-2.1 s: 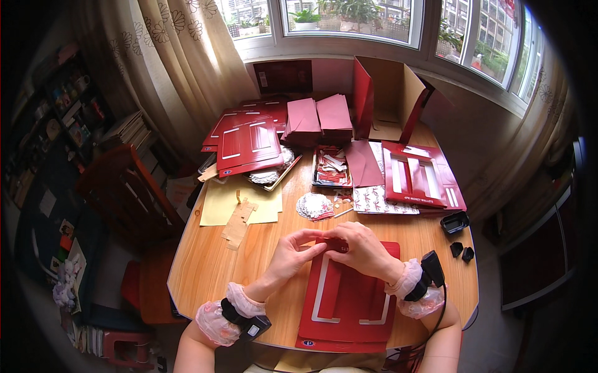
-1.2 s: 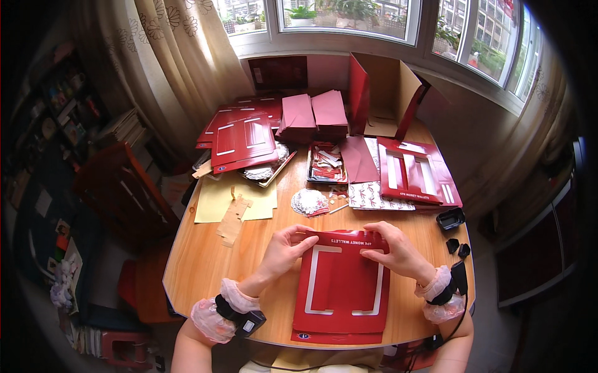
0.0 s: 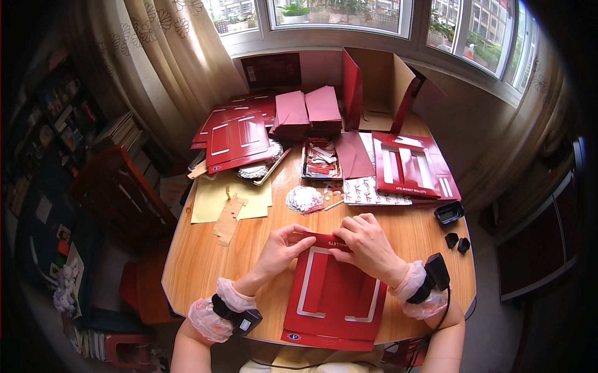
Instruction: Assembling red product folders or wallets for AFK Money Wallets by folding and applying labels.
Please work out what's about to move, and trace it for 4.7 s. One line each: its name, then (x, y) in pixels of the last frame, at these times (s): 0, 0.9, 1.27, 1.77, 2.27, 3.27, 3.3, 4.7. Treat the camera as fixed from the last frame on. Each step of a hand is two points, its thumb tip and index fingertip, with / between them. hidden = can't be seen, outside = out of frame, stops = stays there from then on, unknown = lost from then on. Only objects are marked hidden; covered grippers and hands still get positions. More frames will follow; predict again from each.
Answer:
right hand: (335, 251)/(341, 238) (356, 256)/(357, 232) (356, 257)/(351, 240) (358, 254)/(353, 240) (354, 259)/(348, 243) (371, 262)/(372, 250) (371, 262)/(372, 251) (373, 260)/(378, 250)

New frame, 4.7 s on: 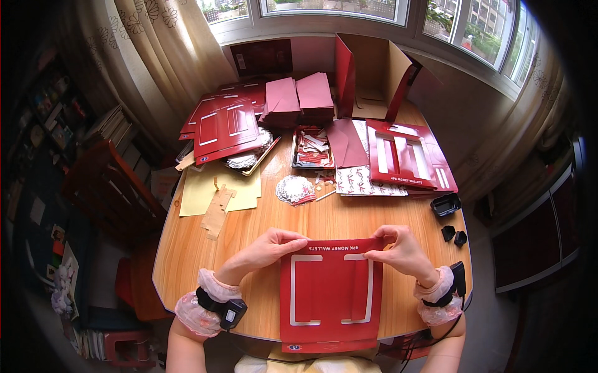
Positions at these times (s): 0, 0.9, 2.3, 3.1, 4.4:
red cardboard money wallet folder: (331, 294) (331, 290) (337, 282) (336, 288) (331, 286)
left hand: (304, 243)/(312, 246) (303, 237)/(311, 241) (294, 224)/(299, 234) (296, 230)/(297, 240) (298, 228)/(297, 230)
right hand: (366, 254)/(372, 243) (365, 248)/(374, 235) (375, 242)/(377, 229) (375, 248)/(374, 233) (371, 250)/(375, 236)

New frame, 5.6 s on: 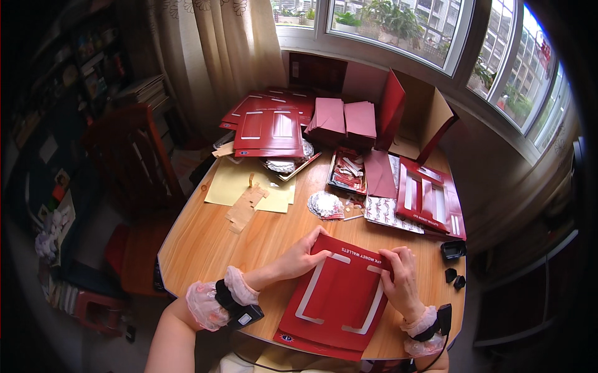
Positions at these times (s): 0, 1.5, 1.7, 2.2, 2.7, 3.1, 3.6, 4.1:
left hand: (330, 252)/(328, 243) (328, 250)/(332, 234) (327, 250)/(336, 234) (328, 250)/(334, 233) (325, 245)/(315, 226) (325, 247)/(319, 228) (325, 247)/(322, 225) (326, 251)/(330, 234)
right hand: (388, 271)/(386, 251) (374, 275)/(372, 259) (374, 274)/(373, 258) (375, 275)/(377, 257) (378, 272)/(378, 257) (374, 273)/(376, 259) (378, 274)/(379, 259) (383, 275)/(384, 257)

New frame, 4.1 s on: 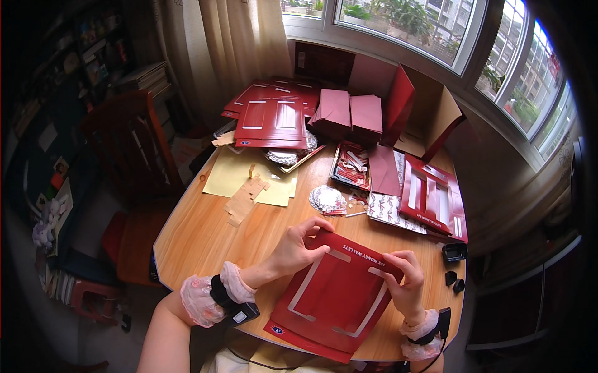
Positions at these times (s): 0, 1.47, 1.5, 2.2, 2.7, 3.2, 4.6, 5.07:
left hand: (327, 248)/(331, 230) (329, 255)/(328, 247) (329, 255)/(328, 247) (333, 255)/(333, 244) (336, 256)/(337, 242) (334, 263)/(338, 238) (339, 261)/(343, 237) (336, 262)/(339, 242)
right hand: (383, 274)/(386, 256) (387, 272)/(383, 260) (387, 270)/(384, 256) (340, 261)/(336, 239) (349, 259)/(345, 236) (350, 254)/(345, 234) (346, 257)/(346, 240) (342, 261)/(347, 245)

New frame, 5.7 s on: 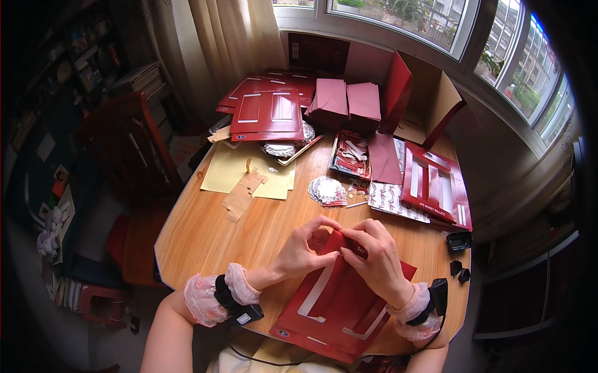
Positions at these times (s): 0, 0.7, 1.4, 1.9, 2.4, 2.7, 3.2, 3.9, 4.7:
left hand: (337, 253)/(339, 229) (337, 256)/(337, 234) (337, 254)/(342, 236) (336, 256)/(344, 237) (334, 250)/(340, 232) (331, 246)/(336, 228) (332, 246)/(337, 230) (327, 248)/(340, 237) (323, 243)/(335, 231)
right hand: (346, 250)/(347, 233) (347, 253)/(354, 240) (346, 250)/(359, 242) (343, 254)/(354, 242) (342, 249)/(367, 244) (359, 244)/(368, 237) (356, 254)/(366, 246) (348, 255)/(363, 247) (376, 260)/(378, 239)

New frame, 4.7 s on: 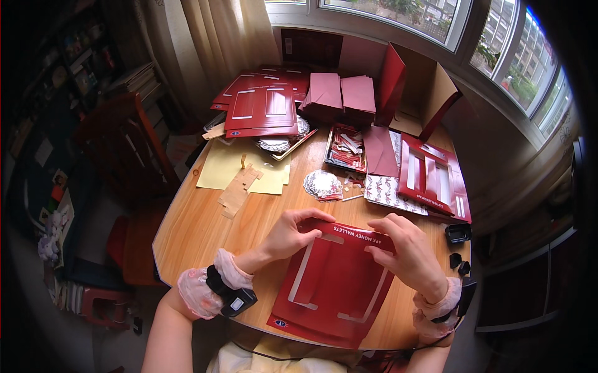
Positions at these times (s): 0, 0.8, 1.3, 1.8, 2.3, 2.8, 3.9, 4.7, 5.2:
red cardboard money wallet folder: (335, 283) (333, 282) (334, 281) (328, 290) (326, 292) (328, 290) (324, 292) stops
left hand: (320, 234)/(332, 221) (319, 232)/(333, 219) (320, 233)/(332, 220) (329, 253)/(339, 236) (325, 250)/(334, 237) (325, 253)/(339, 240) (326, 245)/(334, 240) stops
right hand: (373, 250)/(375, 228) (370, 248)/(372, 236) (372, 250)/(371, 235) (362, 256)/(359, 240) (360, 257)/(364, 246) (359, 256)/(362, 246) (356, 256)/(357, 243) (361, 253)/(366, 239) (365, 254)/(370, 246)

